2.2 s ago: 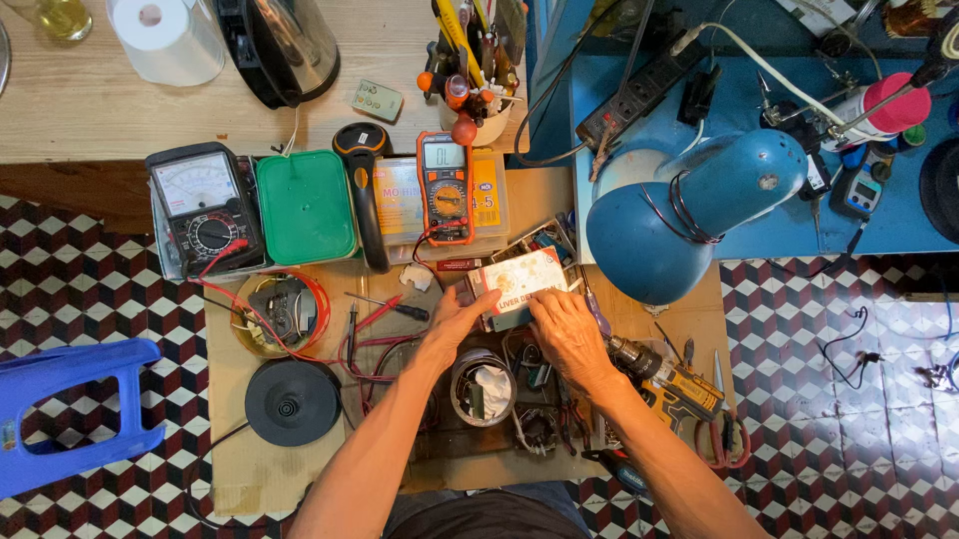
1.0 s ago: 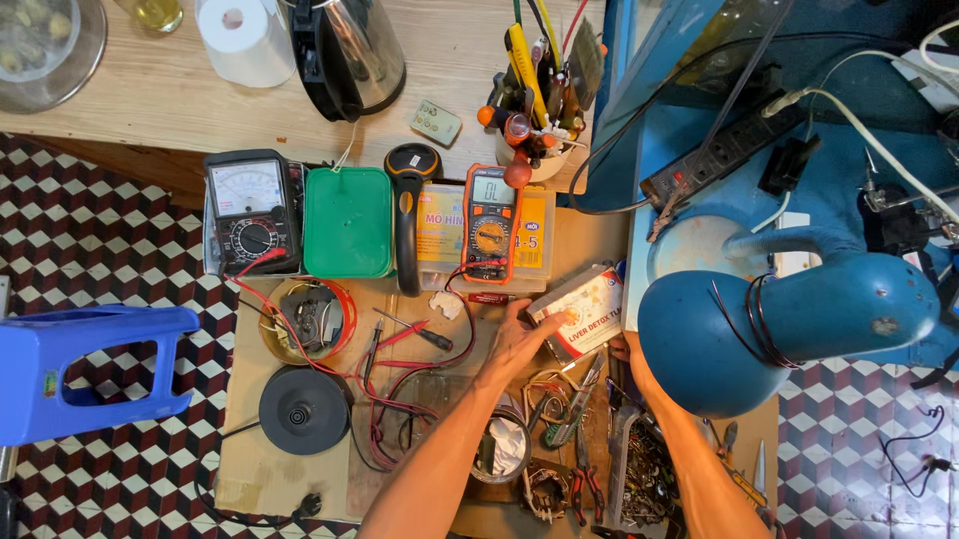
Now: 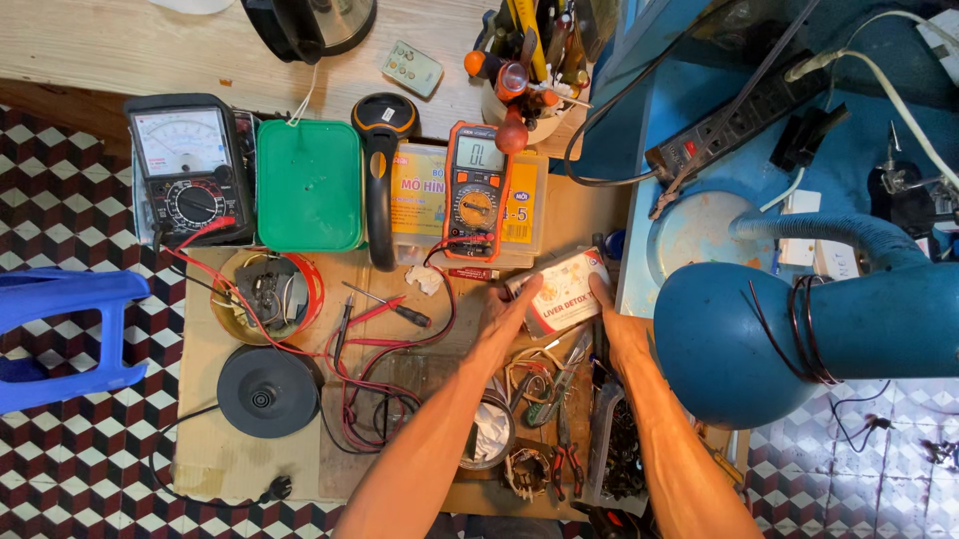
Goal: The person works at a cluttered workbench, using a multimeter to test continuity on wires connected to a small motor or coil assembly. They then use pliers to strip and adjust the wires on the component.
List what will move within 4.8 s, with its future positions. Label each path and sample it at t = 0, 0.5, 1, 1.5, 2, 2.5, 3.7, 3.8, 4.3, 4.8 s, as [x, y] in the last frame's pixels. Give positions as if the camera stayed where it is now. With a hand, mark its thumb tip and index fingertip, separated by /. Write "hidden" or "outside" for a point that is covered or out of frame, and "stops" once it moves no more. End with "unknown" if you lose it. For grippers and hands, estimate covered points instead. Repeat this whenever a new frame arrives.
white and red Liver Detox box: [563, 293] [550, 324] [488, 462] [471, 489] [472, 488] [492, 469] [510, 453] [510, 453] [510, 453] [495, 399]
motor stator coil with wires: [527, 470] [527, 470] [527, 470] [527, 470] [527, 470] [527, 470] [541, 434] [533, 418] [519, 413] [595, 448]
round metal can: [485, 431] [485, 431] hidden hidden hidden [463, 443] hidden hidden hidden hidden
left hand: [539, 283]/[497, 290] [515, 320]/[484, 311] [454, 446]/[431, 407] [451, 481]/[459, 427] [444, 470]/[454, 427] [458, 443]/[467, 408] [361, 433]/[347, 395] [377, 464]/[347, 416] [478, 474]/[442, 416] [459, 415]/[471, 341]
right hand: [590, 278]/[620, 276] [589, 324]/[596, 322] [543, 448]/[551, 411] [513, 472]/[509, 431] [478, 464]/[470, 452] [479, 431]/[476, 422] [517, 459]/[575, 433] [505, 440]/[561, 406] [515, 447]/[539, 396] [561, 475]/[598, 436]

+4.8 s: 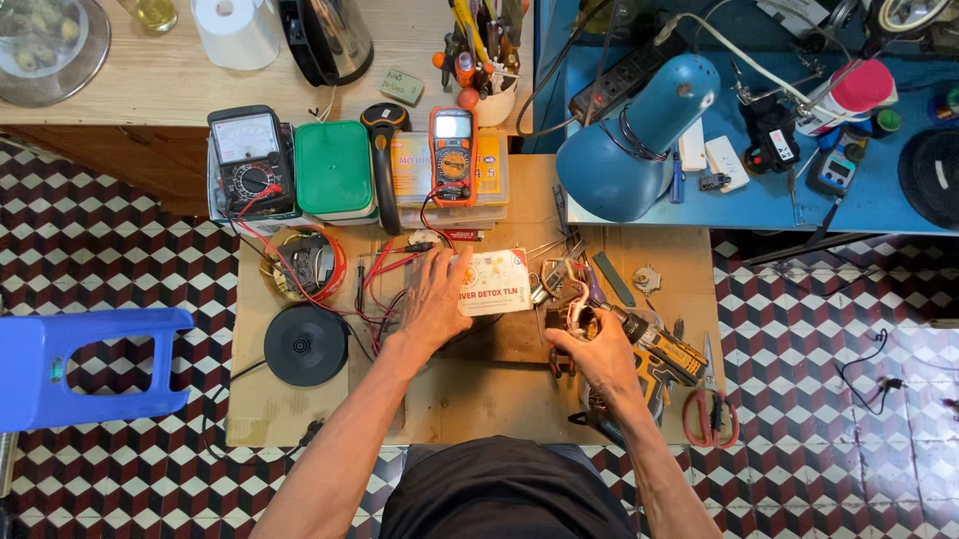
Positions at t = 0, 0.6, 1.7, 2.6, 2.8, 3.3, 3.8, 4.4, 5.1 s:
white and red Liver Detox box: [490, 283] [451, 274] [501, 296] stops
motor stator coil with wires: [578, 322] [484, 272] [470, 288] [468, 296] [471, 299] [471, 297] [458, 300] [477, 285] [469, 298]
yellow and black cordless drill: [665, 355] [665, 355] [665, 355] [652, 364] [718, 380] [721, 271] stops
orange-handled pliers: hidden hidden [649, 381] [649, 381] [649, 381] [649, 381] [649, 381] [649, 381] [616, 416]
left hand: [467, 317]/[467, 245] [448, 290]/[449, 267] [488, 311]/[460, 255] [498, 314]/[462, 265] [508, 311]/[474, 262] [531, 297]/[484, 251] [518, 292]/[466, 251] [513, 287]/[470, 244] [575, 271]/[566, 270]
right hand: [550, 336]/[582, 318] [453, 288]/[513, 247] [571, 369]/[561, 360] [621, 402]/[648, 403] [678, 416]/[696, 417] [703, 294]/[715, 280] [713, 312]/[710, 319] [690, 331]/[695, 337] [632, 382]/[623, 383]

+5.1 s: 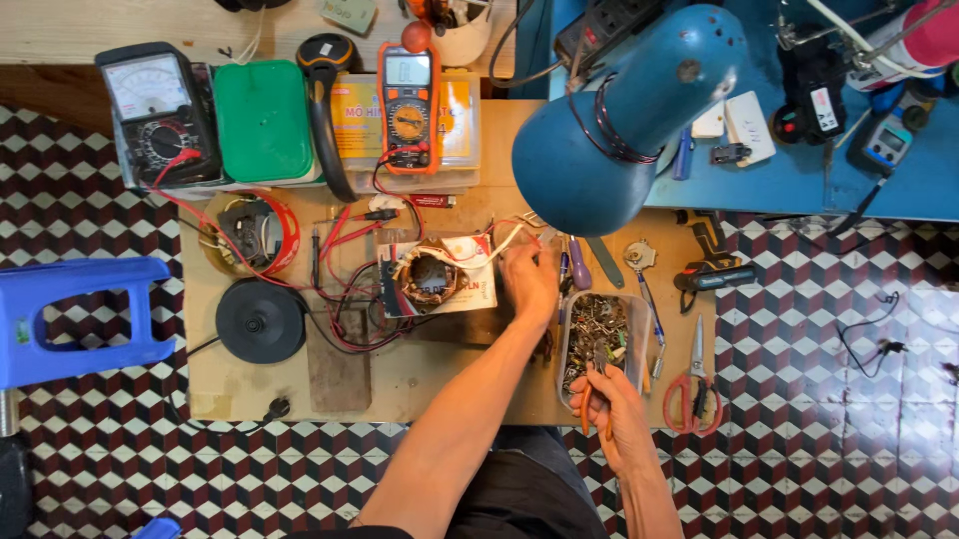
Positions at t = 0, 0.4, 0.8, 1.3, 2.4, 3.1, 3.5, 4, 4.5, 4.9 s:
motor stator coil with wires: [429, 275] [440, 281] [429, 276] [420, 275] [413, 286] [381, 281] [368, 281] [393, 283] [415, 296] [404, 292]
orange-handled pliers: [595, 386] [621, 360] [650, 338] [624, 343] [588, 315] hidden hidden [598, 324] stops
left hand: [548, 246]/[539, 244] [564, 282]/[588, 284] [527, 306]/[552, 312] [523, 320]/[524, 314] [426, 376]/[439, 363] [361, 322]/[381, 314] [366, 312]/[392, 306] [408, 356]/[425, 352] [440, 382]/[463, 376] [437, 406]/[460, 393]
right hand: [599, 373]/[591, 373] [635, 328]/[621, 330] [639, 331]/[631, 332] [600, 337]/[594, 332] [567, 321]/[582, 298] [403, 133]/[409, 126] [423, 154]/[431, 147] [425, 348]/[423, 343] [496, 367]/[481, 377] [523, 355]/[504, 367]

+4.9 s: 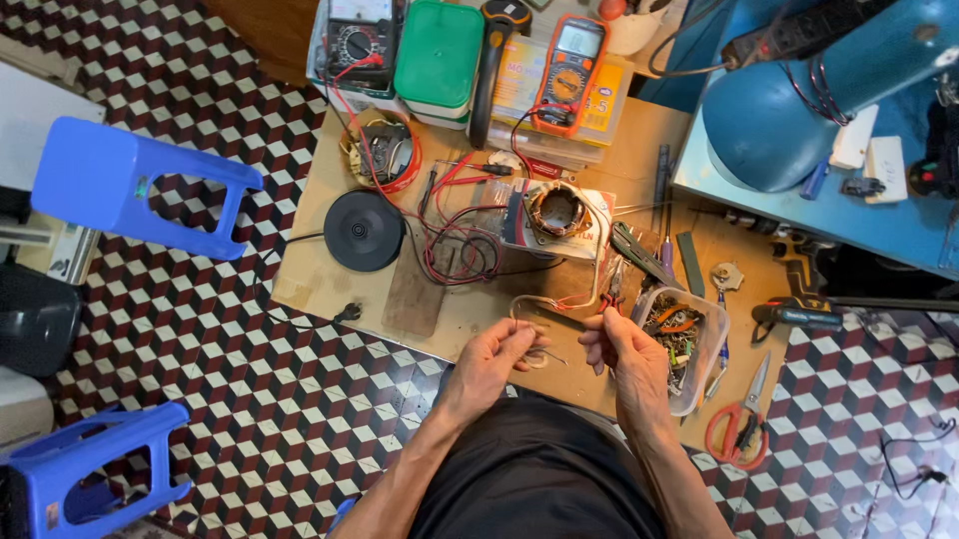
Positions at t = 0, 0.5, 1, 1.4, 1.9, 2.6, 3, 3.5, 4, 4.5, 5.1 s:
motor stator coil with wires: [557, 211] [541, 223] stops
red and black multimeter test probes: [427, 193] [427, 193] [427, 193] [427, 193] [430, 217] [379, 206] [351, 207] [341, 244] [476, 338] [555, 343] [447, 311]
left hand: [525, 333]/[542, 332] [486, 303]/[489, 297] [510, 198]/[507, 190] [522, 198]/[516, 184] [400, 226]/[387, 229] [353, 181]/[373, 193] [316, 203]/[350, 184] [323, 253]/[355, 233] [294, 334]/[317, 330] [426, 345]/[437, 360] [344, 353]/[364, 357]
right hand: [614, 315]/[587, 324] [596, 330]/[574, 341] [565, 373]/[557, 373] [548, 379]/[544, 379] [498, 358]/[499, 364] [381, 262]/[393, 245] [369, 228]/[368, 225] [334, 310]/[343, 278] [473, 311]/[446, 302] [540, 338]/[524, 336] [434, 319]/[411, 332]

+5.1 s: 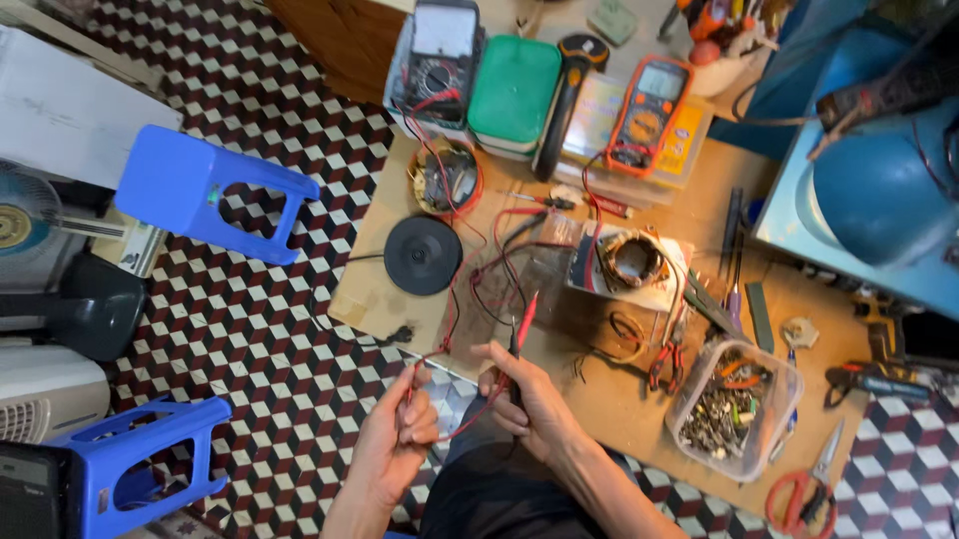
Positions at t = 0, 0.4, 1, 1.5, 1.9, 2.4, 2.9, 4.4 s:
red and black multimeter test probes: [518, 338] [485, 318] [506, 302] [517, 294] [517, 273] [507, 273] [504, 275] [511, 271]
left hand: [405, 370]/[426, 377] [418, 312]/[443, 307] [421, 100]/[419, 81] [409, 90]/[398, 80] [464, 177]/[486, 191] [479, 211]/[491, 227] [475, 212]/[489, 230] [444, 94]/[428, 111]
right hand: [503, 346]/[476, 355] [468, 337]/[477, 376] [481, 292]/[482, 276] [494, 279]/[489, 291] [494, 257]/[483, 282] [480, 257]/[471, 287] [478, 258]/[471, 288] [479, 243]/[473, 275]

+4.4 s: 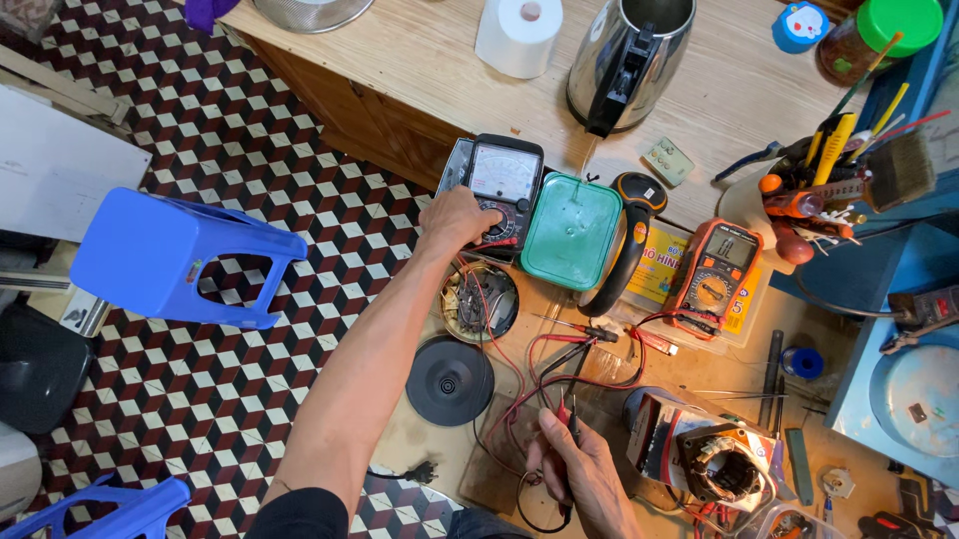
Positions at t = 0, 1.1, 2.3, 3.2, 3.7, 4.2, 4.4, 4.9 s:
red and black multimeter test probes: [568, 421] [575, 416] [630, 493] [643, 518] [565, 503] [491, 455] [486, 434] [490, 412]
left hand: [498, 218]/[478, 231] [510, 268]/[500, 284] [620, 498]/[631, 484] [640, 523]/[639, 512] [538, 472]/[549, 466] [471, 420]/[482, 421] [469, 401]/[479, 404] [478, 380]/[485, 387]
right hand: [552, 413]/[540, 441] [567, 417]/[551, 413] [646, 501]/[623, 453] [651, 514]/[625, 476] [594, 473]/[567, 454] [533, 222]/[548, 208] [523, 209]/[539, 199] [526, 214]/[540, 207]

